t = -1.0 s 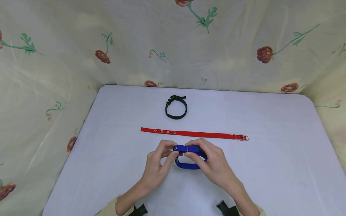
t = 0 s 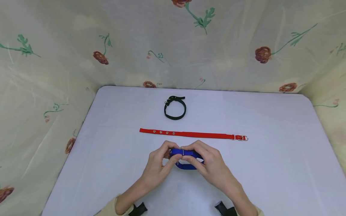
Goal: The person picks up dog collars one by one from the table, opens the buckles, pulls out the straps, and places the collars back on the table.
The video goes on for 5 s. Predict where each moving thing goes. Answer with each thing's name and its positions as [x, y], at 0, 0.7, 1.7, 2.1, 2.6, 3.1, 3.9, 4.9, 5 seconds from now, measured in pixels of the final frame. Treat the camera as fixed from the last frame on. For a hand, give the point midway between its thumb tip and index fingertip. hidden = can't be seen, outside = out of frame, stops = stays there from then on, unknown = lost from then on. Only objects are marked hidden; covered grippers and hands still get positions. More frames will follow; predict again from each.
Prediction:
left hand: [187, 149] [185, 148] [185, 148] [188, 150] [188, 150] [185, 148] [187, 150] [178, 144] [178, 143]

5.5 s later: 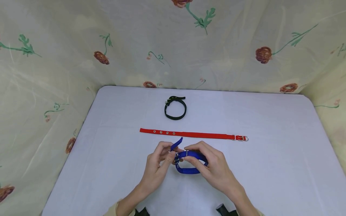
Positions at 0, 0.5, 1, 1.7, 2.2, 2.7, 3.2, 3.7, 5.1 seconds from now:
blue dog collar: [190, 160] [190, 159] [185, 160] [182, 160] [181, 164] [180, 164] [180, 164] [179, 163] [178, 161]
left hand: [182, 146] [186, 149] [185, 150] [188, 152] [190, 156] [190, 157] [190, 157] [190, 157] [187, 153]

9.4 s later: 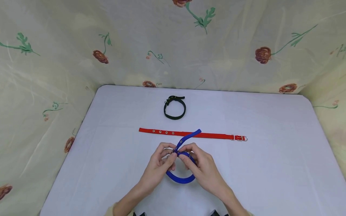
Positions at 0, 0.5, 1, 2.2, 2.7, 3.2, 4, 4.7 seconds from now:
right hand: [186, 151] [189, 149] [191, 147] stops

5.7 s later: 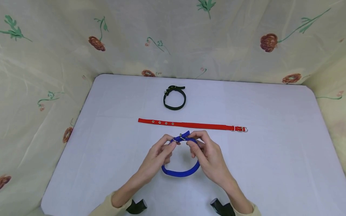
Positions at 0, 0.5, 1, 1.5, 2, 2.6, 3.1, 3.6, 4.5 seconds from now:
blue dog collar: [181, 156] [182, 156] [181, 157] [182, 157] [182, 158] [182, 158] [181, 159] [182, 165] [185, 162]
left hand: [183, 141] [183, 141] [183, 140] [184, 142] [184, 142] [184, 143] [184, 142] [182, 142] [150, 130]
right hand: [194, 139] [193, 140] [193, 140] [192, 141] [192, 141] [193, 141] [193, 141] [197, 140] [228, 124]

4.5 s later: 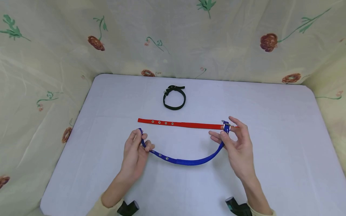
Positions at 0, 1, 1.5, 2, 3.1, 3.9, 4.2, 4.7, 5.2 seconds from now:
blue dog collar: [185, 162] [197, 133] stops
left hand: [150, 130] [142, 127] [145, 124] [151, 124] [152, 125] [153, 123] [153, 120] [157, 109] [168, 102]
right hand: [228, 124] [253, 124] [245, 129] [242, 130] [243, 130] [244, 130] [246, 128] [232, 114] [199, 104]

